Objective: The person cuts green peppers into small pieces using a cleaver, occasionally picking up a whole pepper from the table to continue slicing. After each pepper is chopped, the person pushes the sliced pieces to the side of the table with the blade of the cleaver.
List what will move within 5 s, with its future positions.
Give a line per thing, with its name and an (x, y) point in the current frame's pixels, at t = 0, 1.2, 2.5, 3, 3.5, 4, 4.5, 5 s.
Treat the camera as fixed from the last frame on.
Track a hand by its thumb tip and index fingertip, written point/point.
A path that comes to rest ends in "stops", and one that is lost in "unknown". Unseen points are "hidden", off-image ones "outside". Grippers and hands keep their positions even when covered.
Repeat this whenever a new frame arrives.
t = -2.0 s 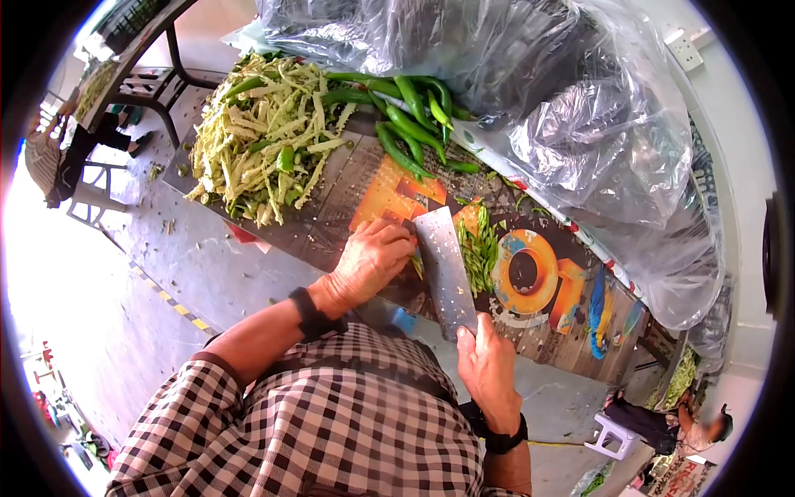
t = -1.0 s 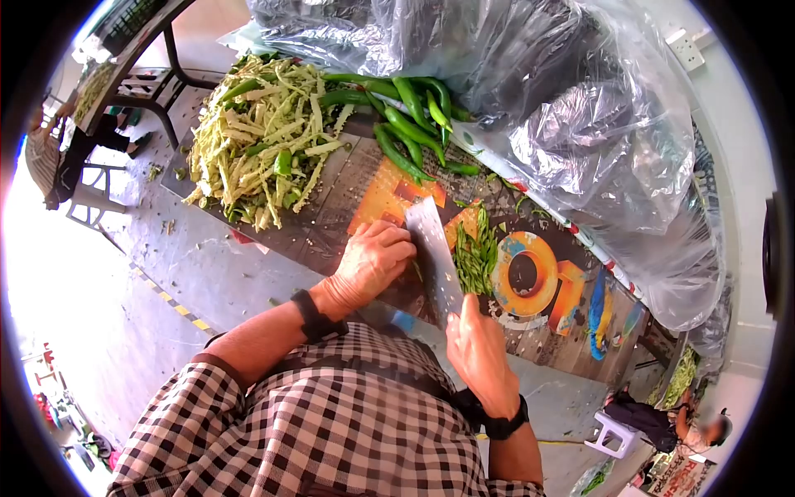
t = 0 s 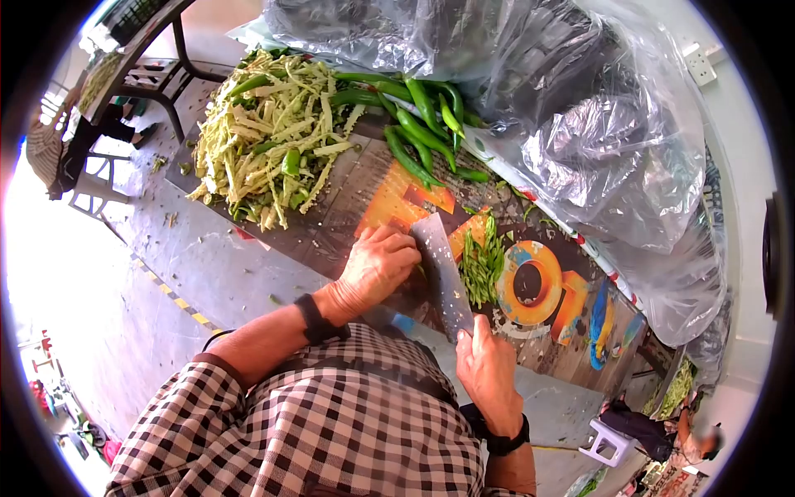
steel cleaver: (442, 273) (450, 272) (466, 290) (530, 288) (497, 251) (557, 281) (501, 268) (500, 266)
pile of sliced green pepper: (482, 261) (482, 261) (498, 262) (525, 266) (549, 270) stops
long green pepper: (405, 159) (405, 159) (405, 159) (405, 159) (405, 159) (405, 159) (405, 159) (388, 187)
left hand: (407, 267)/(415, 258) (409, 265)/(415, 258) (414, 261)/(418, 255) (413, 262)/(415, 257) (412, 261)/(416, 255) (413, 263)/(419, 256) (423, 202)/(432, 189) (364, 224)/(361, 216)
right hand: (460, 334)/(470, 323) (462, 332)/(476, 319) (480, 349)/(491, 340) (528, 332)/(532, 331) (503, 298)/(505, 293) (549, 320)/(548, 319) (507, 321)/(518, 311) (507, 315)/(520, 301)

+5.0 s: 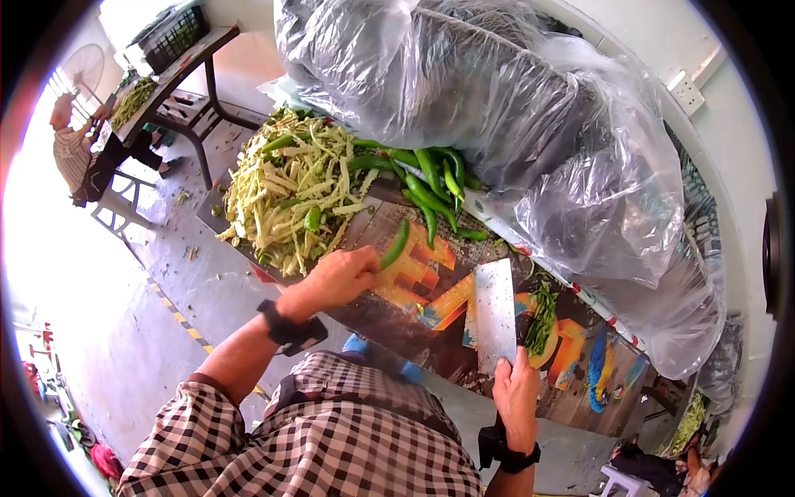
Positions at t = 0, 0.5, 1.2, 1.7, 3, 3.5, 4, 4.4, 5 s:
steel cleaver: (496, 316) (432, 329) (466, 312) (453, 312) (438, 305) (434, 292) (495, 303) (497, 313) (479, 317)
long green pepper: (396, 245) (382, 253) (406, 312) (404, 310) (400, 310) (395, 312) (407, 321) (362, 224) (422, 297)
left hand: (374, 276)/(371, 269) (377, 270)/(379, 245) (417, 329)/(427, 321) (420, 328)/(425, 322) (417, 329)/(424, 320) (414, 329)/(421, 322) (433, 349)/(446, 341) (380, 233)/(388, 225) (422, 303)/(428, 291)
right hand: (502, 360)/(514, 348) (455, 374)/(460, 364) (480, 365)/(487, 356) (471, 366)/(476, 357) (455, 360)/(462, 352) (449, 343)/(458, 335) (501, 351)/(504, 355) (501, 358)/(499, 359) (488, 357)/(482, 359)

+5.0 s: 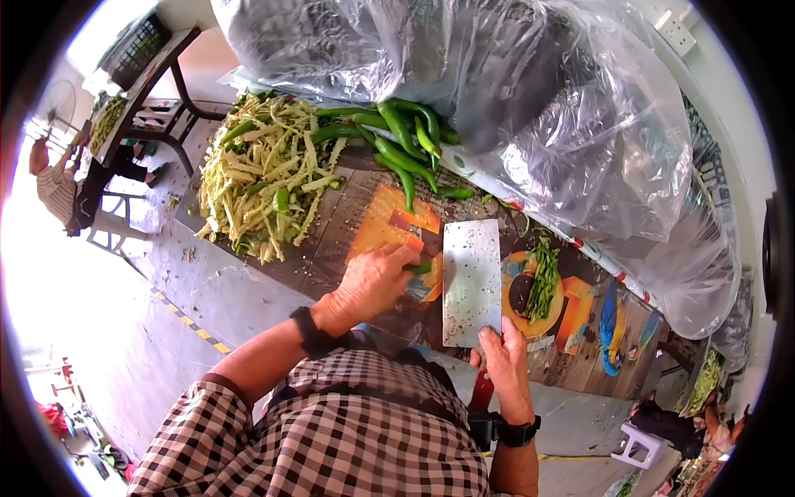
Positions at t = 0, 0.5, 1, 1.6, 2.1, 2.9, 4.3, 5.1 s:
steel cleaver: (471, 283) (465, 298) (458, 298) (458, 297) (454, 299) (444, 293) (434, 294) (465, 293)
long green pepper: (407, 267) (410, 271) (410, 269) (411, 268) (410, 269) (408, 271) (359, 226) hidden
left hand: (406, 274)/(411, 260) (404, 276)/(409, 269) (404, 275)/(408, 268) (403, 275)/(409, 267) (403, 276)/(409, 268) (402, 276)/(410, 268) (356, 201)/(364, 194) (382, 230)/(388, 209)
right hand: (484, 328)/(478, 330) (475, 340)/(469, 334) (466, 340)/(460, 334) (465, 339)/(460, 334) (464, 341)/(459, 336) (456, 335)/(448, 320) (453, 337)/(447, 330) (474, 339)/(470, 336)

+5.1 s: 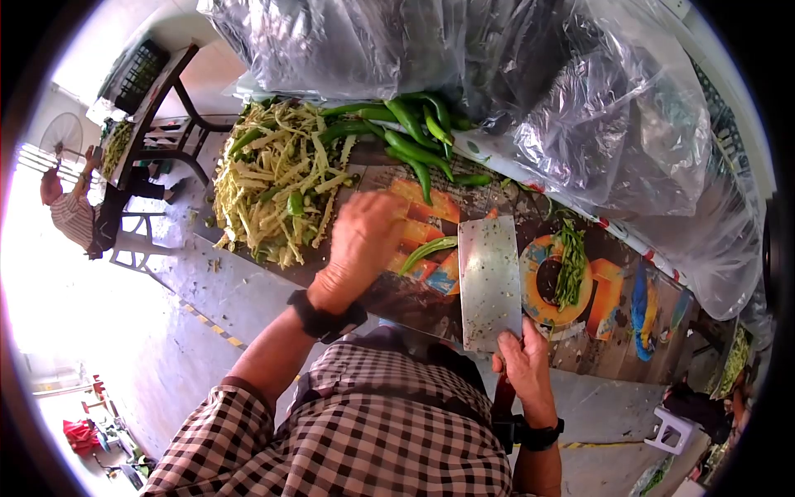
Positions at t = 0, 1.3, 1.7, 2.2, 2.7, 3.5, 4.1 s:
steel cleaver: (489, 283) (464, 287) (458, 289) (456, 281) (442, 251) (452, 265) (465, 272)
green pepper half: (425, 251) (431, 285) (426, 282) (422, 282) (426, 286) stops
left hand: (399, 224)/(403, 203) (429, 299)/(442, 286) (429, 299)/(442, 285) (432, 299)/(442, 284) (433, 302)/(446, 285) (434, 303)/(449, 291) (434, 302)/(450, 291)
right hand: (501, 332)/(498, 328) (499, 346)/(500, 332) (503, 340)/(500, 325) (508, 331)/(503, 313) (484, 298)/(486, 287) (489, 319)/(491, 307) (502, 326)/(506, 321)

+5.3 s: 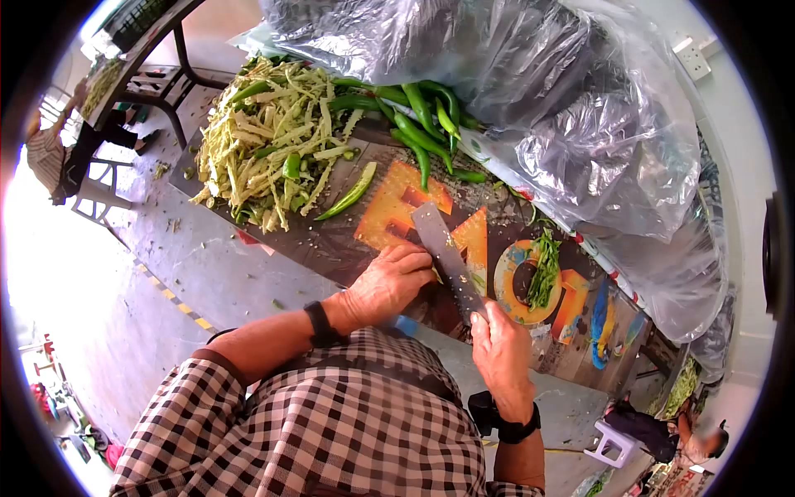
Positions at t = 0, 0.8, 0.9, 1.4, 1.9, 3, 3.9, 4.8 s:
steel cleaver: (448, 262) (462, 252) (476, 256) (441, 253) (441, 253) (471, 260) (427, 246) (451, 243)
green pepper half: (435, 272) (434, 268) (434, 268) (434, 271) hidden (415, 259) stops
left hand: (415, 287)/(433, 276) (414, 286)/(431, 275) (415, 286)/(432, 275) (415, 288)/(428, 277) (416, 289)/(429, 276) (411, 299)/(428, 292) (398, 269)/(407, 260) (398, 269)/(409, 259)
right hand: (475, 317)/(479, 311) (481, 311)/(488, 305) (492, 313)/(499, 309) (472, 310)/(475, 299) (470, 308)/(476, 304) (487, 319)/(494, 313) (463, 301)/(463, 290) (480, 296)/(485, 292)

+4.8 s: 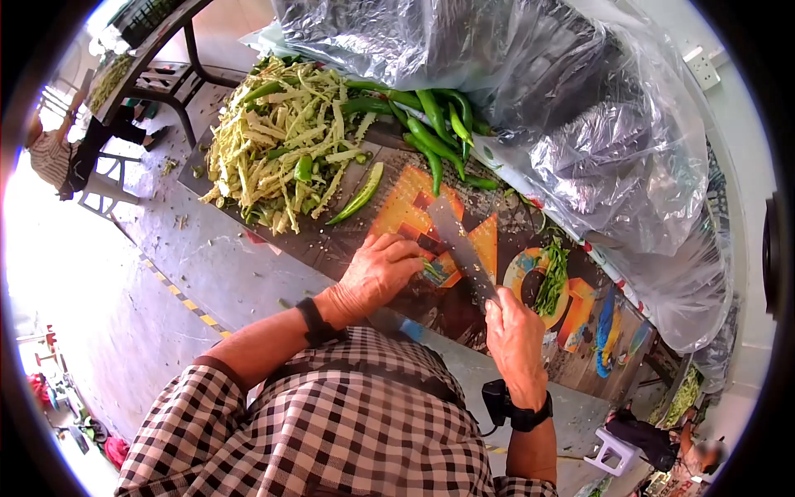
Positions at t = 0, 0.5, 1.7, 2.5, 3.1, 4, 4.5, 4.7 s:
steel cleaver: (462, 250) (430, 246) (439, 247) (433, 250) (422, 223) (430, 271) (482, 269) (464, 262)
green pepper half: (430, 267) hidden (416, 262) (416, 268) (415, 271) (500, 284) stops
left hand: (408, 275)/(419, 264) (407, 278)/(417, 267) (404, 268)/(411, 257) (405, 269)/(410, 261) (407, 268)/(408, 261) (351, 224)/(363, 212) (359, 218)/(368, 181) (361, 224)/(367, 178)
right hand: (489, 304)/(494, 299) (466, 296)/(471, 290) (469, 299)/(474, 295) (458, 303)/(464, 295) (443, 281)/(452, 279) (460, 322)/(461, 313) (495, 317)/(492, 321) (481, 313)/(479, 315)

